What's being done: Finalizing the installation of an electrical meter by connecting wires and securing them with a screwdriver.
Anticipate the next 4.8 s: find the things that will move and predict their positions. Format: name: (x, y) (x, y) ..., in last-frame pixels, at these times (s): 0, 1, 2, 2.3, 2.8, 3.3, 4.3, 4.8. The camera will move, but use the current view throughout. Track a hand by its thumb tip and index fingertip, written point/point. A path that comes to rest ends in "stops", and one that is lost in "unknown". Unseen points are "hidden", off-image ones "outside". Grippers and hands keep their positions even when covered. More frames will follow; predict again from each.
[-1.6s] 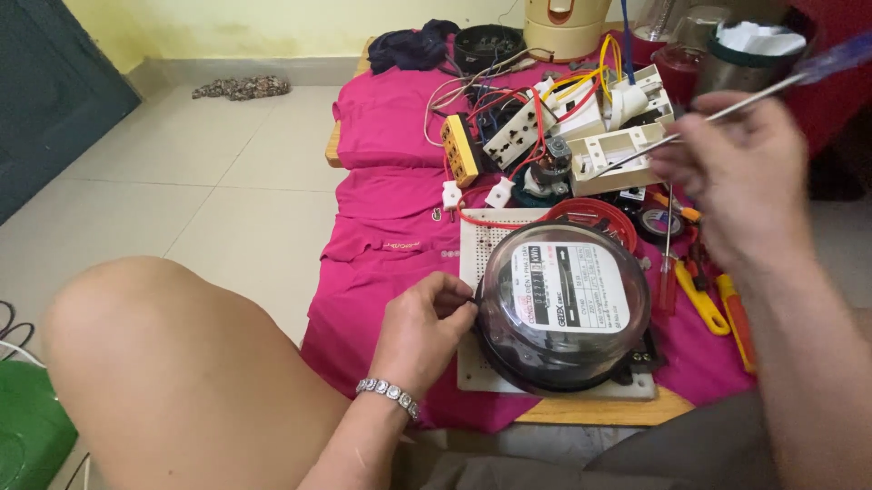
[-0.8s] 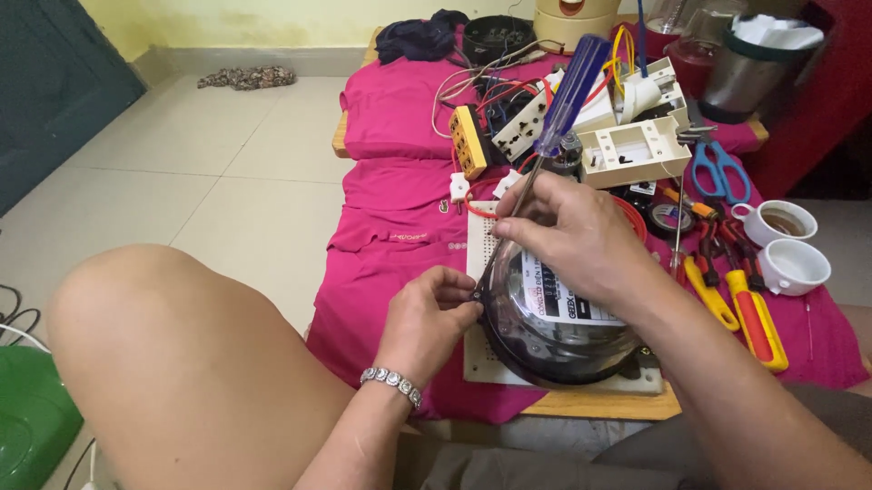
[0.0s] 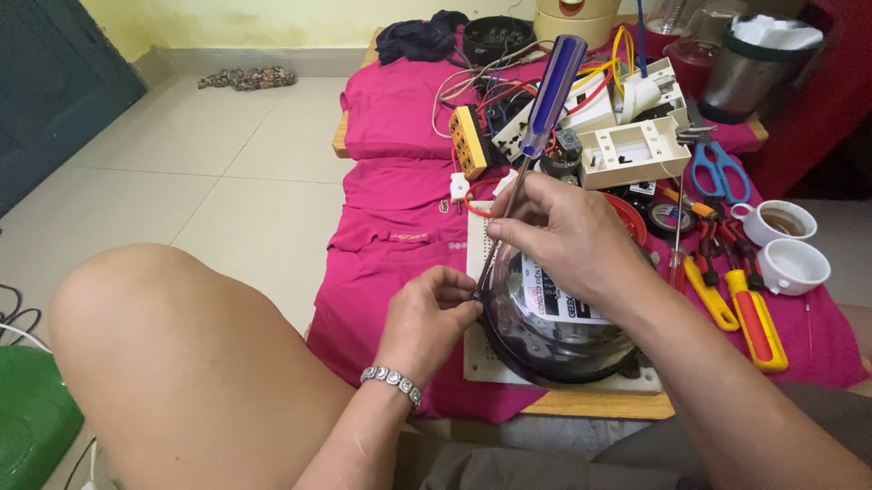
blue-handled screwdriver: (526, 163) (485, 175) (484, 184) (483, 178) (483, 176) (476, 174) (478, 182) (465, 188)
right hand: (497, 232)/(496, 222) (477, 247)/(476, 233) (468, 199)/(448, 121) (477, 169)/(450, 153) (464, 179)/(463, 145) (465, 180)/(482, 163) (465, 191)/(450, 168) (465, 201)/(439, 173)

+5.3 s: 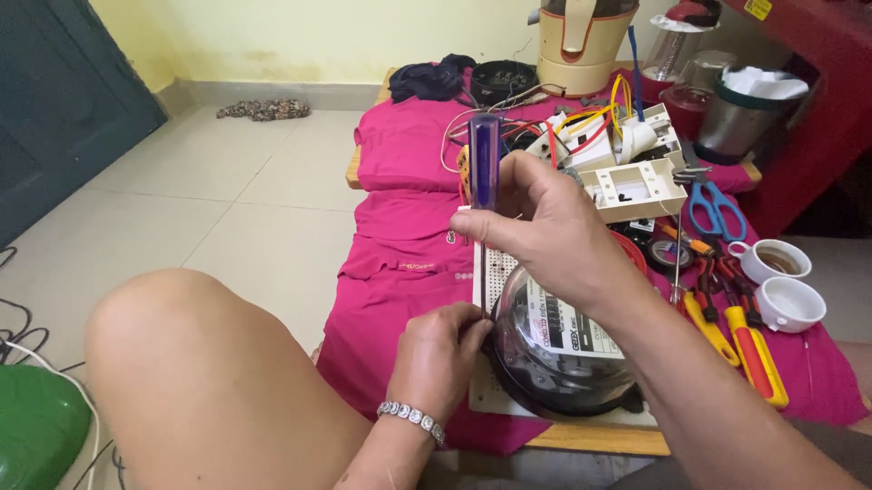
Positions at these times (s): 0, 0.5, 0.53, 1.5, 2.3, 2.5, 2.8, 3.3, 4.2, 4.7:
blue-handled screwdriver: (484, 218) (497, 216) (497, 216) (493, 216) (490, 215) (486, 218) (478, 223) (480, 215) (824, 200) (798, 229)
left hand: (480, 330)/(481, 322) (478, 330)/(479, 322) (478, 330)/(479, 322) (476, 333)/(480, 322) (480, 334)/(477, 325) (479, 333)/(478, 325) (481, 336)/(481, 324) (482, 332)/(481, 324) (495, 301)/(490, 281) (756, 464)/(766, 454)
right hand: (464, 225)/(470, 204) (471, 223)/(481, 202) (474, 221)/(480, 198) (484, 223)/(487, 200) (474, 221)/(468, 211) (492, 219)/(460, 201) (477, 232)/(468, 221) (467, 212)/(486, 209) outside/(836, 172) (814, 215)/(796, 203)

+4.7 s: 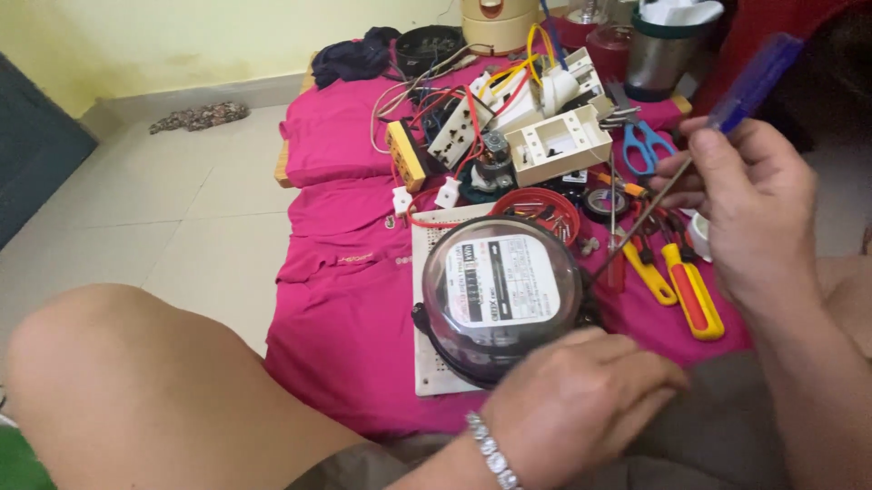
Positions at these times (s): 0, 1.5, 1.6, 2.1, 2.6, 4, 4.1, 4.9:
blue-handled screwdriver: (695, 154) (648, 152) (646, 153) (633, 160) (629, 155) (641, 153) (649, 153) (639, 149)
left hand: (661, 394)/(670, 383) (606, 268)/(629, 260) (595, 270)/(628, 262) (625, 311)/(642, 299) (729, 348)/(734, 337) (608, 244)/(602, 240) (608, 248)/(605, 247) (606, 246)/(600, 249)
right hand: (706, 137)/(691, 128) (636, 158)/(633, 140) (635, 158)/(619, 138) (619, 167)/(604, 144) (611, 171)/(606, 151) (619, 162)/(631, 144) (641, 162)/(621, 121) (635, 167)/(615, 145)

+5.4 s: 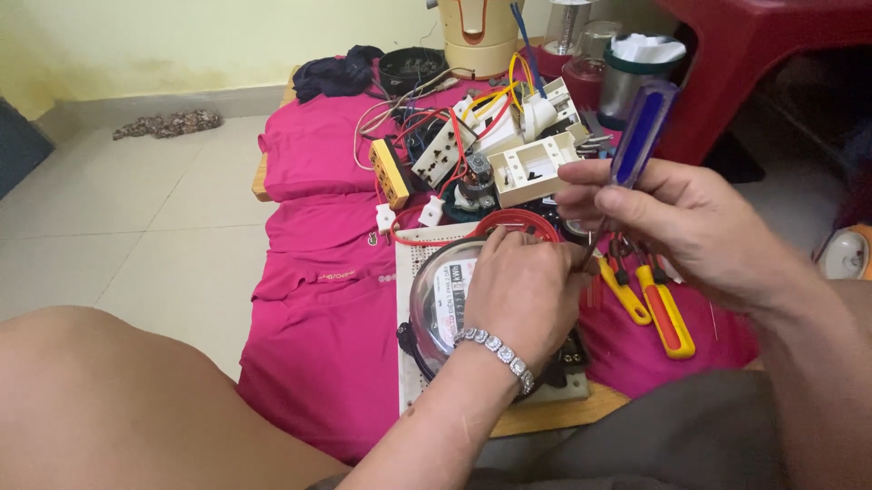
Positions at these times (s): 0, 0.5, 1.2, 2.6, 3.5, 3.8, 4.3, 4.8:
right hand: (611, 201)/(570, 170) (585, 189)/(591, 191) (608, 199)/(604, 162) (602, 193)/(582, 148) (601, 191)/(585, 151) (601, 193)/(589, 153) (584, 188)/(585, 164) (586, 200)/(580, 185)

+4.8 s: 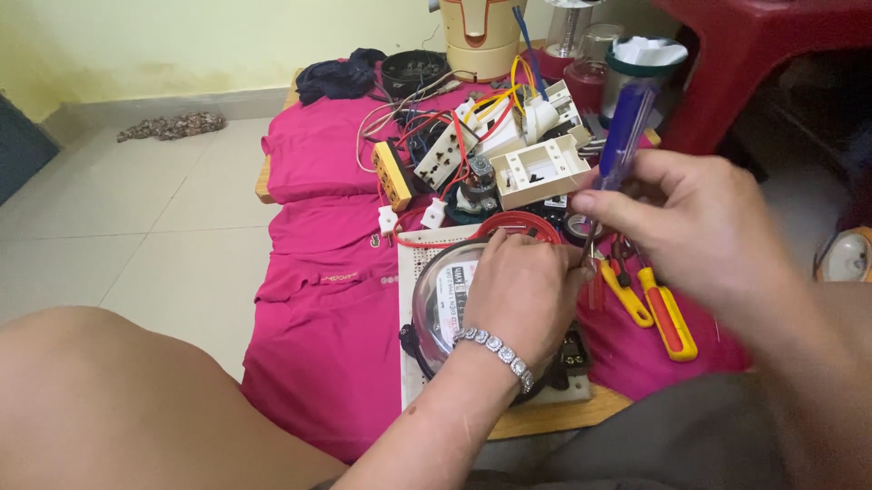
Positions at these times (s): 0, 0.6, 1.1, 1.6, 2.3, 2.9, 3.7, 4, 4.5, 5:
blue-handled screwdriver: (608, 188) (611, 188) (605, 203) (613, 200) (607, 207) (597, 193) (603, 183) (624, 209) (649, 261) (713, 236)
left hand: (585, 270)/(572, 277) (587, 279)/(579, 276) (585, 277)/(576, 286) (588, 283)/(576, 282) (588, 288)/(578, 289) (585, 290)/(585, 296) (589, 280)/(586, 280) (590, 273)/(591, 274) (432, 233)/(430, 226) (407, 310)/(413, 304)
right hand: (592, 203)/(586, 188) (598, 205)/(590, 191) (596, 222)/(560, 195) (557, 178)/(579, 249) (565, 133)/(541, 155) (560, 110)/(548, 164) (561, 86)/(531, 126) (594, 138)/(588, 130) (723, 151)/(686, 191) (815, 188)/(780, 184)

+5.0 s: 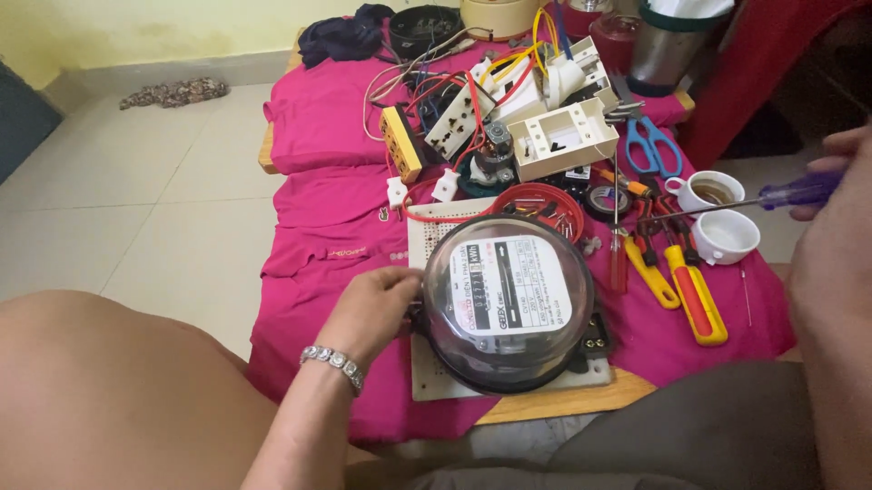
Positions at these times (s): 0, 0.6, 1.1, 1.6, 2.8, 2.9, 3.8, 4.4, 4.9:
blue-handled screwdriver: (749, 203) (636, 238) (628, 246) stops
left hand: (416, 283)/(422, 277) (413, 302)/(416, 312) (419, 305)/(416, 309) (422, 303)/(422, 311) (414, 288)/(419, 318) (415, 288)/(419, 317) (415, 297)/(425, 311) stops
right hand: outside/(831, 142) (643, 265)/(641, 241) (618, 280)/(613, 275) (601, 294)/(592, 288) (599, 289)/(592, 286) (601, 288)/(596, 285) (594, 288)/(588, 286) (596, 310)/(587, 290) (597, 300)/(589, 293)

